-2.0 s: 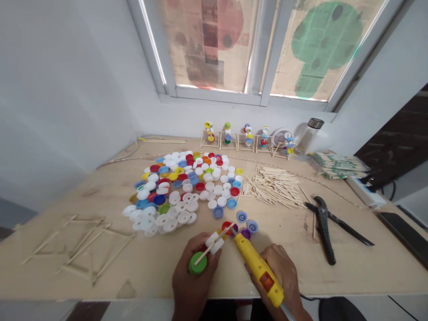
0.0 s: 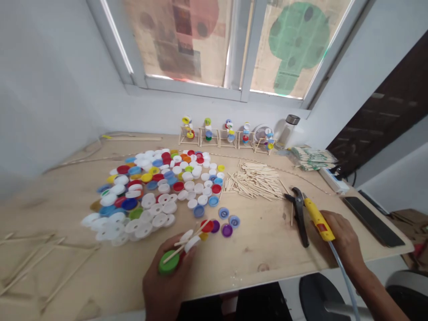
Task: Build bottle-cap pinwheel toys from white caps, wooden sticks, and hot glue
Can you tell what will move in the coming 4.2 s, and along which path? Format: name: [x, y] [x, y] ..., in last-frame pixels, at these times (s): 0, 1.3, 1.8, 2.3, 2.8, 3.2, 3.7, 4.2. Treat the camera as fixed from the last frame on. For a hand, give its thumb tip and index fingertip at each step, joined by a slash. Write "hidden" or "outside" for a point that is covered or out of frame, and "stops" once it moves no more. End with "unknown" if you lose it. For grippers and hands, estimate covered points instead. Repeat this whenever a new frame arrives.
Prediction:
yellow hot glue gun: [319, 219] [308, 217] [315, 224] stops
purple bottle cap: [227, 230] [227, 230] [227, 230] [227, 230] [219, 228] [210, 230] stops
left hand: [192, 245]/[182, 240] [186, 245]/[177, 240] [185, 249]/[176, 243] [188, 250]/[180, 242] [191, 250]/[186, 242] [192, 249]/[189, 242] stops
right hand: [320, 224]/[316, 216] [305, 232]/[300, 219] [235, 242]/[234, 238] [228, 235]/[231, 230] [223, 236]/[220, 227] [213, 236]/[212, 231] [212, 239]/[211, 234] [211, 243]/[208, 229]

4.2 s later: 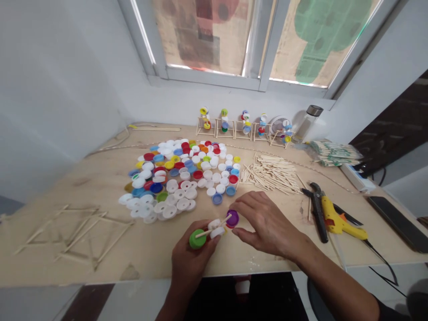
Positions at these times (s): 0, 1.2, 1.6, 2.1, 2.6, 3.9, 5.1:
bottle-cap and stick pinwheel: [215, 229] [223, 232] [217, 234] [214, 233] [206, 227] [216, 223] [218, 223]
purple bottle cap: [232, 218] [249, 230] [240, 239] [234, 241] [226, 233] [234, 230] [236, 231]
light blue bottle cap with logo: [251, 208] [251, 208] [251, 208] [251, 208] [252, 207] [254, 213] [273, 215]
left hand: [217, 233]/[213, 227] [220, 242]/[205, 209] [221, 246]/[214, 225] [221, 242]/[217, 229] [214, 233]/[211, 226] [221, 230]/[217, 224] [223, 228]/[220, 223]
right hand: [233, 228]/[230, 215] [227, 243]/[225, 230] [221, 242]/[220, 230] [218, 243]/[217, 226] [250, 212]/[247, 203] [255, 218]/[254, 213] [276, 212]/[267, 206]

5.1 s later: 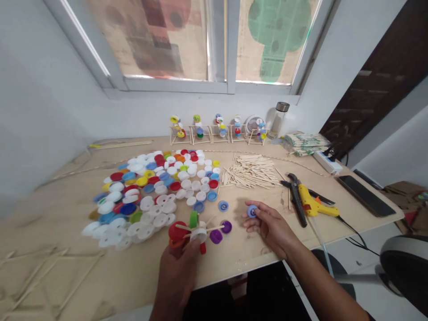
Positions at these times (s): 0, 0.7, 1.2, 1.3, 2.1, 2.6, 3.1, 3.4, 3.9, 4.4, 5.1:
yellow hot glue gun: [312, 204] [312, 204] [312, 204] [312, 204] [312, 204] [312, 204] [308, 200] [314, 198] [279, 205] [249, 235] [242, 239]
purple bottle cap: [216, 236] [215, 236] [214, 236] [214, 236] [214, 236] [214, 237] [216, 234] [214, 231] [211, 228] stops
light blue bottle cap with logo: [252, 211] [252, 211] [253, 211] [253, 212] [256, 226] stops
left hand: [202, 236]/[200, 232] [199, 237]/[197, 231] [198, 237]/[195, 232] [197, 237]/[195, 230] [197, 236]/[195, 230] [197, 236]/[195, 234] [203, 236]/[199, 230] [201, 236]/[196, 230] [200, 238]/[191, 231] stops
right hand: [253, 209]/[246, 204] [251, 210]/[247, 205] [252, 209]/[248, 207] [253, 210]/[248, 208] [254, 219]/[248, 223] [292, 211]/[284, 204] [317, 209]/[311, 197] [322, 208]/[316, 198] [273, 209]/[268, 207] [246, 249]/[244, 244] [240, 248]/[246, 258]

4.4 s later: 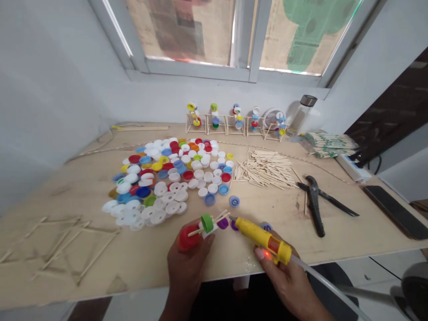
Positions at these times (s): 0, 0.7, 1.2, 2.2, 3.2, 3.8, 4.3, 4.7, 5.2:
yellow hot glue gun: [263, 239] [256, 242] [257, 242] [322, 212] [324, 203] [329, 209] stops
light blue bottle cap with logo: [266, 227] [266, 227] [266, 227] [266, 227] [266, 227] [266, 229] [269, 222] [260, 223] [243, 210]
right hand: [258, 253]/[255, 246] [252, 251]/[258, 262] [253, 250]/[258, 260] [310, 221]/[308, 213] [338, 218]/[332, 203] [265, 237]/[265, 228] [268, 227]/[259, 222] [262, 215]/[259, 219] [245, 210]/[242, 205]

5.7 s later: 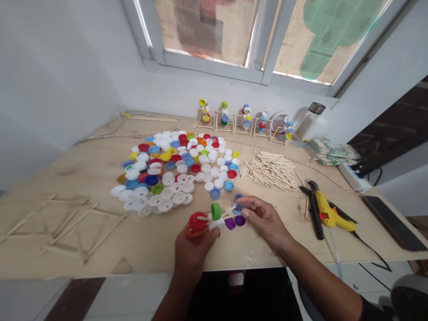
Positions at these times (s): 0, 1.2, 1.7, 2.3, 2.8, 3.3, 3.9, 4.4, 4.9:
purple bottle cap: [230, 223] [230, 225] [228, 223] [228, 224] [230, 227] [228, 227] [226, 226] [231, 227] [238, 227]
purple bottle cap: [240, 220] [240, 220] [240, 220] [240, 220] [240, 220] [240, 220] [239, 222] [262, 214] [262, 221]
light blue bottle cap with logo: [238, 198] [238, 198] [238, 198] [239, 198] [249, 215] [251, 224] stops
left hand: [219, 229]/[211, 217] [219, 229]/[212, 219] [214, 226]/[207, 217] [215, 225]/[209, 217] [218, 228]/[212, 220] [215, 226]/[210, 220] [214, 226]/[209, 219] [219, 225]/[214, 219] [228, 226]/[222, 220]
right hand: [241, 212]/[236, 203] [237, 219]/[232, 208] [244, 223]/[242, 210] [241, 204]/[236, 197] [252, 221]/[246, 214] [251, 229]/[247, 221] [240, 229]/[237, 221] [265, 219]/[262, 216] [265, 230]/[261, 221]

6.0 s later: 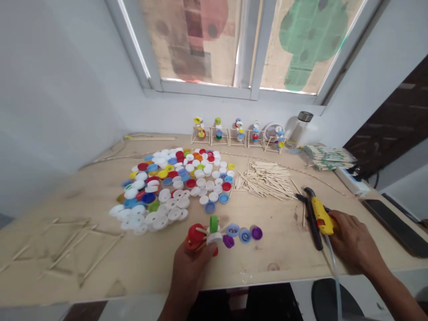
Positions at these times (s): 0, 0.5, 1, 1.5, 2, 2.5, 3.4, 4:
yellow hot glue gun: [322, 217] [335, 201] [260, 231] [248, 242] [246, 241] [245, 243] [251, 237] [246, 239]
purple bottle cap: [228, 241] [227, 240] [221, 232] stops
light blue bottle cap with logo: [232, 230] [232, 229] [225, 222] [221, 221] stops
left hand: [215, 244]/[211, 234] [215, 244]/[209, 232] [211, 239]/[203, 229] stops
right hand: [330, 229]/[328, 217] [322, 207]/[318, 201] [254, 242]/[249, 237] [246, 253]/[247, 251] [243, 251]/[251, 259] [243, 252]/[252, 260] [247, 247]/[251, 253] [243, 248]/[251, 255]

